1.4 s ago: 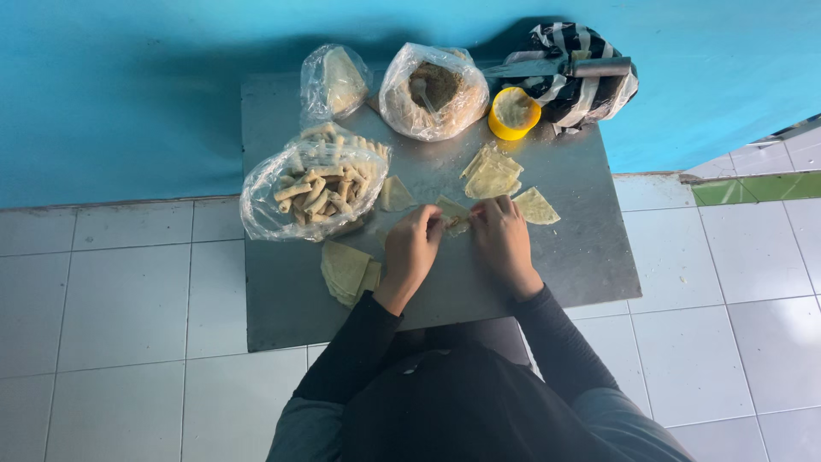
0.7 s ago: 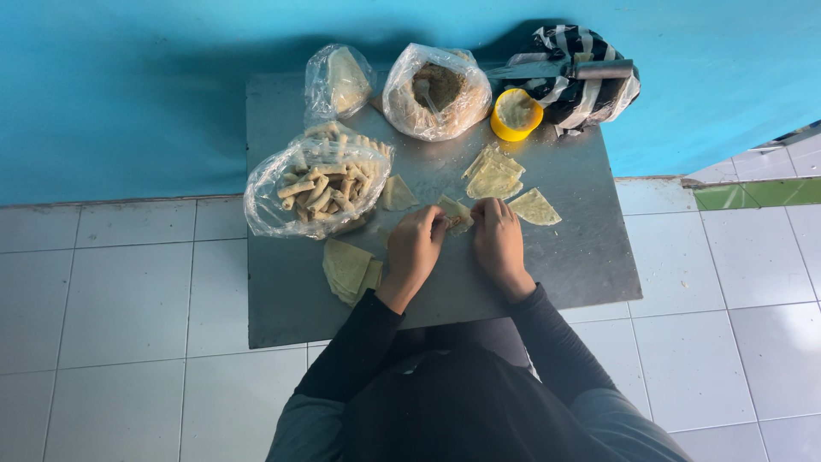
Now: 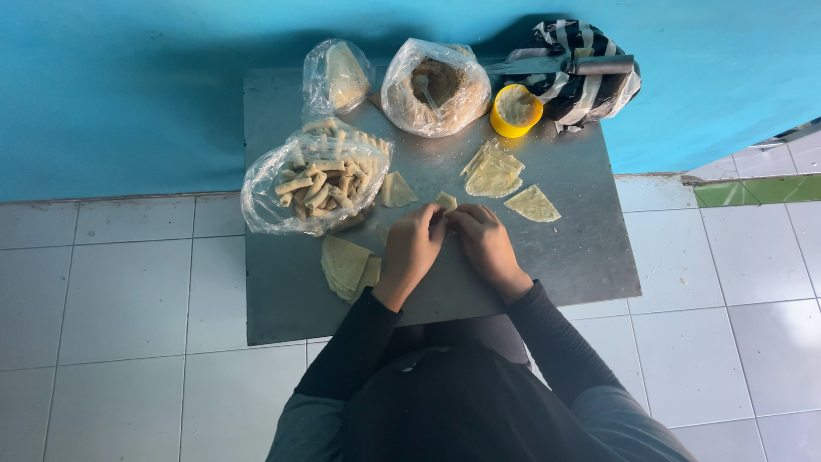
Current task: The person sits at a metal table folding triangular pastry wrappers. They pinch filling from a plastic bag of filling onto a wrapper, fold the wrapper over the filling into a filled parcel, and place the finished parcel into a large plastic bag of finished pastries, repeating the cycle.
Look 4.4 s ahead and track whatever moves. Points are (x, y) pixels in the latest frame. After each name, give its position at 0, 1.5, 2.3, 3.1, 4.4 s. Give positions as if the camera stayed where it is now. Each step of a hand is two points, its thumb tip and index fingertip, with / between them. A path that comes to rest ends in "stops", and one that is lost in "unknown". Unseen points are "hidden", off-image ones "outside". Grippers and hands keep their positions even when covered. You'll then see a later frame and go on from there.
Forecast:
triangular pastry wrapper: (445, 204) (440, 209) (441, 204) (417, 166) hidden
triangular pastry wrapper: (532, 205) (532, 205) (532, 205) (518, 197) (452, 213)
left hand: (445, 219)/(442, 208) (443, 220)/(433, 208) (433, 207)/(426, 204) (413, 176)/(399, 176) (431, 216)/(428, 206)
right hand: (457, 227)/(450, 214) (452, 209)/(454, 199) (447, 205)/(453, 197) (519, 189)/(520, 187) (419, 79)/(419, 72)

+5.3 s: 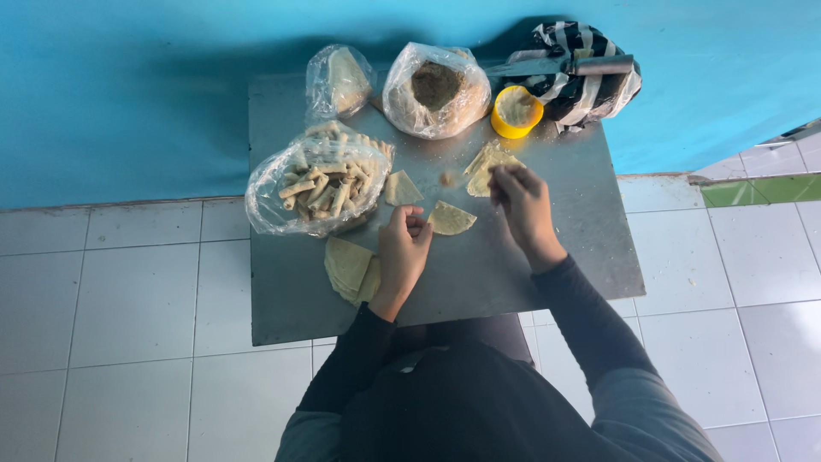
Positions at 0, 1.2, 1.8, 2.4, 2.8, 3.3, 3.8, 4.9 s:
small clear plastic spoon: (455, 180) (424, 91) stops
left hand: (432, 224)/(421, 211) (437, 217)/(434, 211) (439, 226)/(437, 224) (441, 225)/(438, 223) (443, 226)/(439, 225) (434, 233)/(440, 224) (443, 224)/(438, 221) (445, 214)/(433, 210)
right hand: (502, 171)/(493, 171) (462, 128)/(465, 98) (472, 220)/(472, 212) (473, 221)/(475, 204) (462, 222)/(464, 213) (454, 233)/(449, 219) (452, 224)/(445, 219) (453, 213)/(452, 203)

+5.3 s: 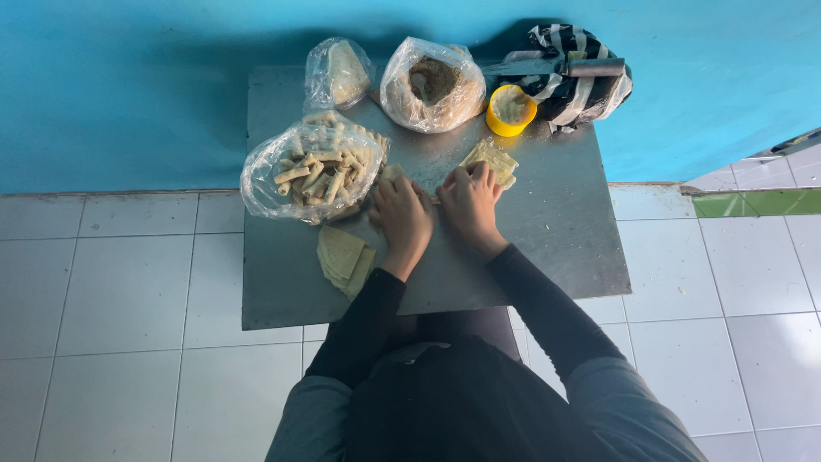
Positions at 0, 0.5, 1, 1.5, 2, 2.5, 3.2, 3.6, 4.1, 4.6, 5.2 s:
triangular pastry wrapper: (434, 200) (434, 191) (281, 173) (277, 180) stops
triangular pastry wrapper: (494, 164) (477, 174) (479, 169) (441, 203) (440, 206) (437, 212) (431, 216) (434, 214) (417, 218) stops
thin pale triangular pastry wrapper: hidden hidden hidden hidden hidden (436, 193) (483, 185) (477, 203) (479, 209) (458, 217) (466, 219)
left hand: (423, 188)/(412, 188) (440, 193)/(426, 186) (316, 165)/(298, 167) (412, 208)/(402, 195) (424, 217)/(418, 205) (416, 216)/(414, 211) (419, 215)/(412, 216) (427, 211)/(423, 209) (455, 231)/(440, 199) (468, 222)/(469, 209) (468, 228)/(468, 210)
right hand: (439, 190)/(448, 185) (472, 165)/(477, 158) (476, 173)/(478, 171) (472, 180)/(473, 172) (459, 195)/(463, 189) (452, 196)/(459, 186) (496, 177)/(490, 171) (493, 191)/(487, 183) (490, 205)/(490, 201) (485, 220)/(486, 201) (467, 233)/(461, 213)

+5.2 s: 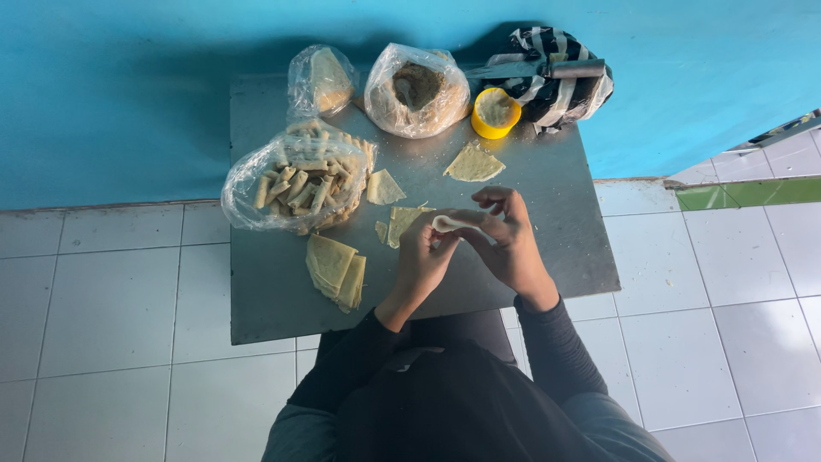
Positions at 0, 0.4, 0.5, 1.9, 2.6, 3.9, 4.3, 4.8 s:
thin pale triangular pastry wrapper: (455, 223) (468, 227) (470, 228) (470, 224) (477, 213) stops
small pastry wrapper scrap: (385, 187) (385, 187) (385, 187) (385, 187) (394, 194) (438, 268) (374, 242) (355, 239)
left hand: (458, 231)/(457, 213) (466, 242)/(462, 201) (455, 240)/(466, 205) (462, 211)/(457, 208) (376, 185)/(377, 174) (434, 259)/(436, 255) (374, 236)/(370, 230) (354, 227)/(346, 220)
right hand: (457, 237)/(450, 217) (472, 226)/(472, 214) (477, 229)/(477, 218) (487, 221)/(483, 202) (488, 198)/(490, 187) (451, 256)/(443, 256) (497, 233)/(489, 229) (493, 216)/(498, 216)

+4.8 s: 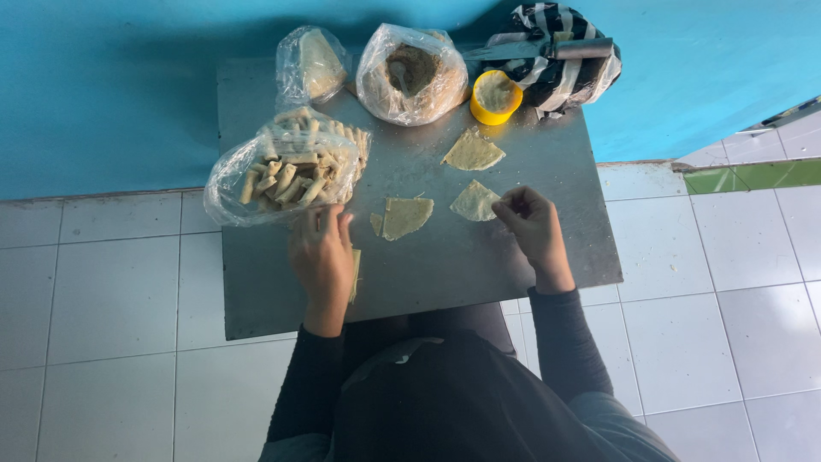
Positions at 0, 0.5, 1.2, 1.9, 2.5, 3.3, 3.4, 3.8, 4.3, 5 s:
triangular pastry wrapper: (405, 217) (405, 217) (405, 217) (405, 217) (405, 215) (415, 227) stops
small pastry wrapper scrap: (351, 231) (329, 228) stops
small clear plastic spoon: hidden hidden hidden hidden hidden hidden hidden (420, 76) (433, 82) (431, 227)
left hand: (350, 217)/(342, 210) (432, 232)/(427, 223) (465, 195)/(463, 188) (394, 229)/(382, 221) (401, 219)/(396, 215) (403, 222)/(401, 214) (403, 227)/(401, 220) stops
right hand: (494, 204)/(499, 204) (477, 219)/(483, 208) (482, 206)/(481, 200) (484, 236)/(479, 210) (416, 115)/(411, 89) (412, 99)/(399, 82) (407, 95)/(401, 86) (430, 70)/(430, 67) (484, 71)/(472, 76) (460, 233)/(454, 230)

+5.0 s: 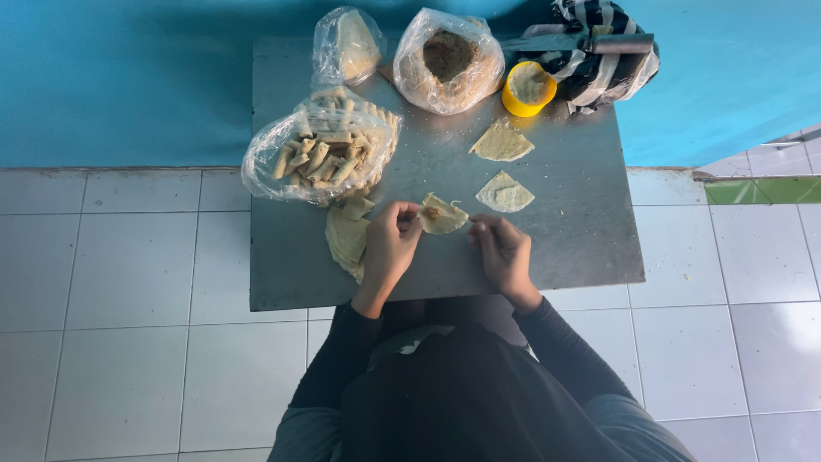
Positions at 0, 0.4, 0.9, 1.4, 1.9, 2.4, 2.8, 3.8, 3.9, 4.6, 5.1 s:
triangular pastry wrapper: (441, 216) (441, 215) (445, 216) (444, 216) (434, 211) (433, 207) (434, 211) (433, 203) (434, 202) (432, 184) (283, 165)
small clear plastic spoon: (450, 217) (455, 226) (437, 59) stops
left hand: (421, 218)/(416, 209) (417, 213)/(416, 208) (434, 220)/(427, 209) (435, 225)/(427, 214) (425, 235)/(427, 221) (429, 228)/(429, 219) (432, 215)/(428, 208) (428, 205)/(419, 204) (426, 199)/(417, 199) (419, 168)/(417, 164) (352, 144)/(344, 138)
right hand: (479, 224)/(473, 222) (484, 253)/(479, 241) (468, 115)/(474, 83) (466, 221)/(470, 214) (445, 231)/(443, 217) (444, 226)/(437, 215) (444, 205)/(442, 203) (444, 204)/(447, 196) (441, 199)/(446, 193) (440, 158)/(447, 155) (539, 182)/(533, 183)

